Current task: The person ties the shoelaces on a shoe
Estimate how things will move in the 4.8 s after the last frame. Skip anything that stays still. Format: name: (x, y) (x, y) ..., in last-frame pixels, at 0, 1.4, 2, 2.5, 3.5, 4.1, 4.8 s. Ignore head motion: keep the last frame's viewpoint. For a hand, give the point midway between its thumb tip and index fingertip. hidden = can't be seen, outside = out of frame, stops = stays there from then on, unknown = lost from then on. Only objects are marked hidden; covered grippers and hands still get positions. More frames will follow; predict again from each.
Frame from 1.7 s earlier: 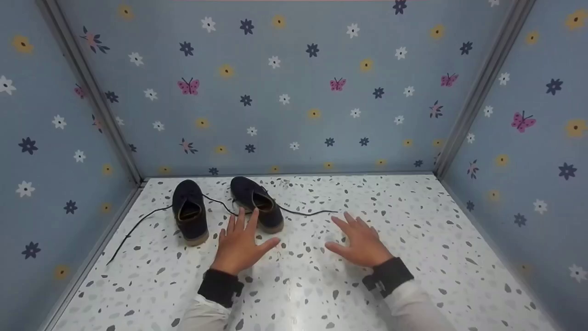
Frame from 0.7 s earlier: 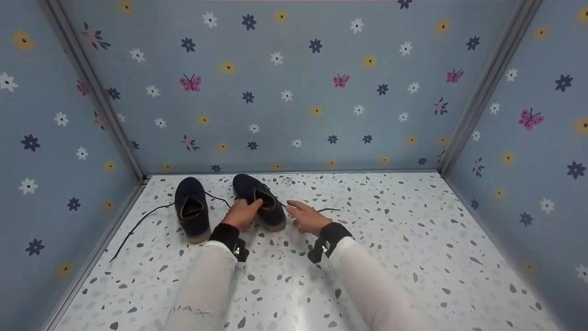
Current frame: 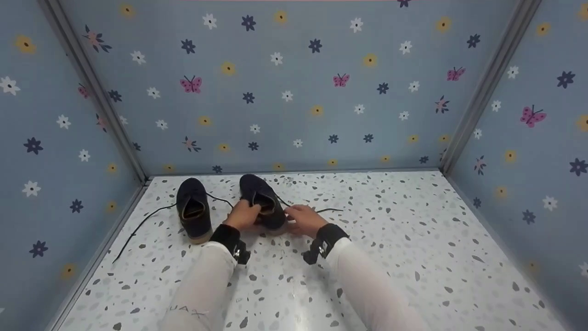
dark navy shoe: (263, 201) (307, 224) (312, 234) (321, 239) (326, 245) (328, 250) (328, 250)
black shoelace: (284, 203) (327, 210) (334, 216) (343, 220) (348, 228) (350, 232) (352, 236)
left hand: (252, 201) (288, 225) (294, 233) (305, 240) (310, 243) (312, 248) (300, 233)
right hand: (278, 206) (330, 218) (354, 202) (359, 196) (365, 203) (364, 207) (362, 208)

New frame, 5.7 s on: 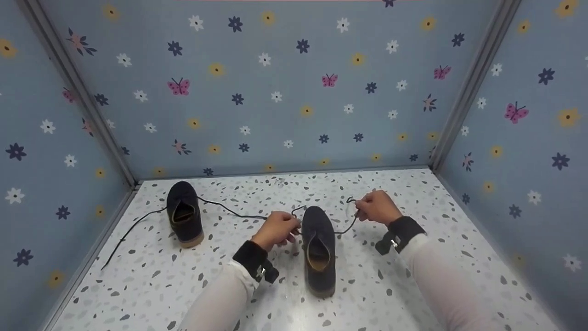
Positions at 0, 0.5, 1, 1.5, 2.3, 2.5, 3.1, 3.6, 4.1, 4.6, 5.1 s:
black shoelace: (338, 233) (339, 235) (339, 234) (337, 231) (337, 224) (336, 224) (336, 222) (336, 222) (336, 221) (334, 219) (329, 218)
left hand: (293, 221) (293, 215) (294, 211) (293, 207) (301, 201) (308, 197) (318, 206) (314, 211) (313, 210) (317, 212) (320, 215)
right hand: (349, 203) (346, 200) (342, 201) (341, 198) (347, 192) (348, 192) (357, 192) (355, 191) (349, 189) (335, 183) (324, 178)

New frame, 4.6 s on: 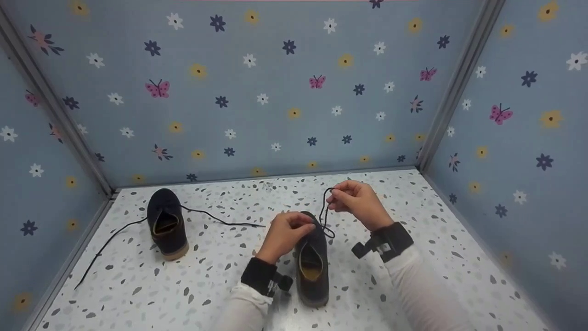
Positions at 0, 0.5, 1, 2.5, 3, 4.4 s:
right hand: (325, 189) (314, 184) (309, 188) (330, 204) (324, 233) (336, 221)

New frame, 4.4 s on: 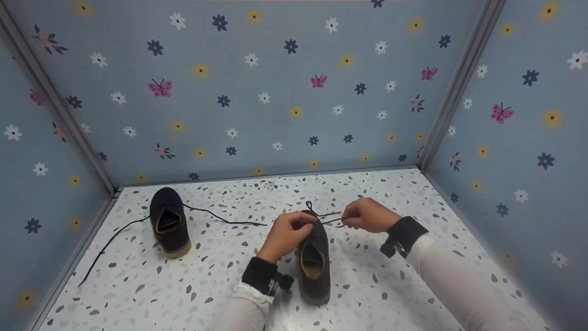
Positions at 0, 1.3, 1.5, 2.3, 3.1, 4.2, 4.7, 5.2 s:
black shoelace: (321, 221) (322, 221) (322, 221) (317, 219) (317, 221) (317, 218) (315, 218) (308, 224)
left hand: (308, 219) (303, 219) (303, 219) (302, 218) (301, 218) (297, 223) (296, 227) (295, 230)
right hand: (337, 219) (333, 220) (331, 220) (321, 235) (318, 239) (319, 225) (317, 219) (312, 221)

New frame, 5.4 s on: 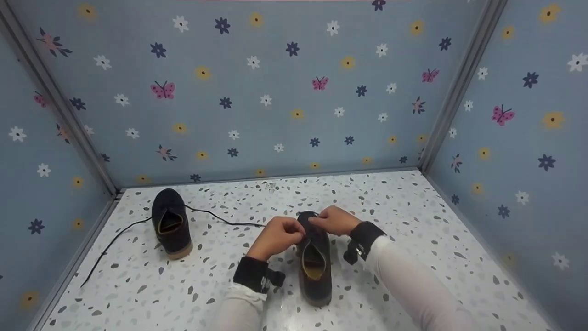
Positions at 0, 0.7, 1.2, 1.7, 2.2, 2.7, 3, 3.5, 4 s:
left hand: (297, 231) (297, 232) (297, 232) (297, 232) (297, 232) (298, 233) (298, 231) (296, 226) (292, 218)
right hand: (310, 221) (309, 227) (310, 229) (308, 230) (306, 231) (307, 222) (310, 209) (319, 199) (315, 207)

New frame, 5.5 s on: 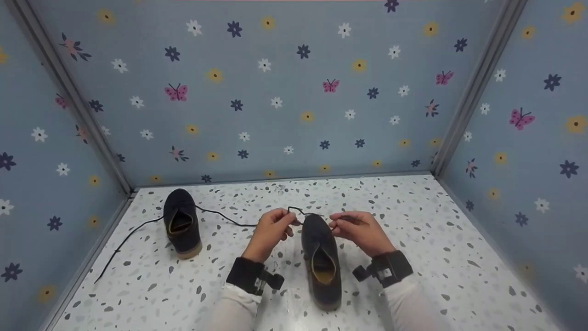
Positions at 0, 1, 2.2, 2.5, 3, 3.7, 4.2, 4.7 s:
black shoelace: (316, 222) (321, 231) (321, 236) (321, 237) stops
left hand: (289, 213) (285, 209) (279, 210) (279, 210) (280, 211) (282, 212) (281, 211) (276, 212)
right hand: (326, 215) (331, 212) (340, 209) (348, 211) (341, 209) (343, 208) (348, 206) (351, 207)

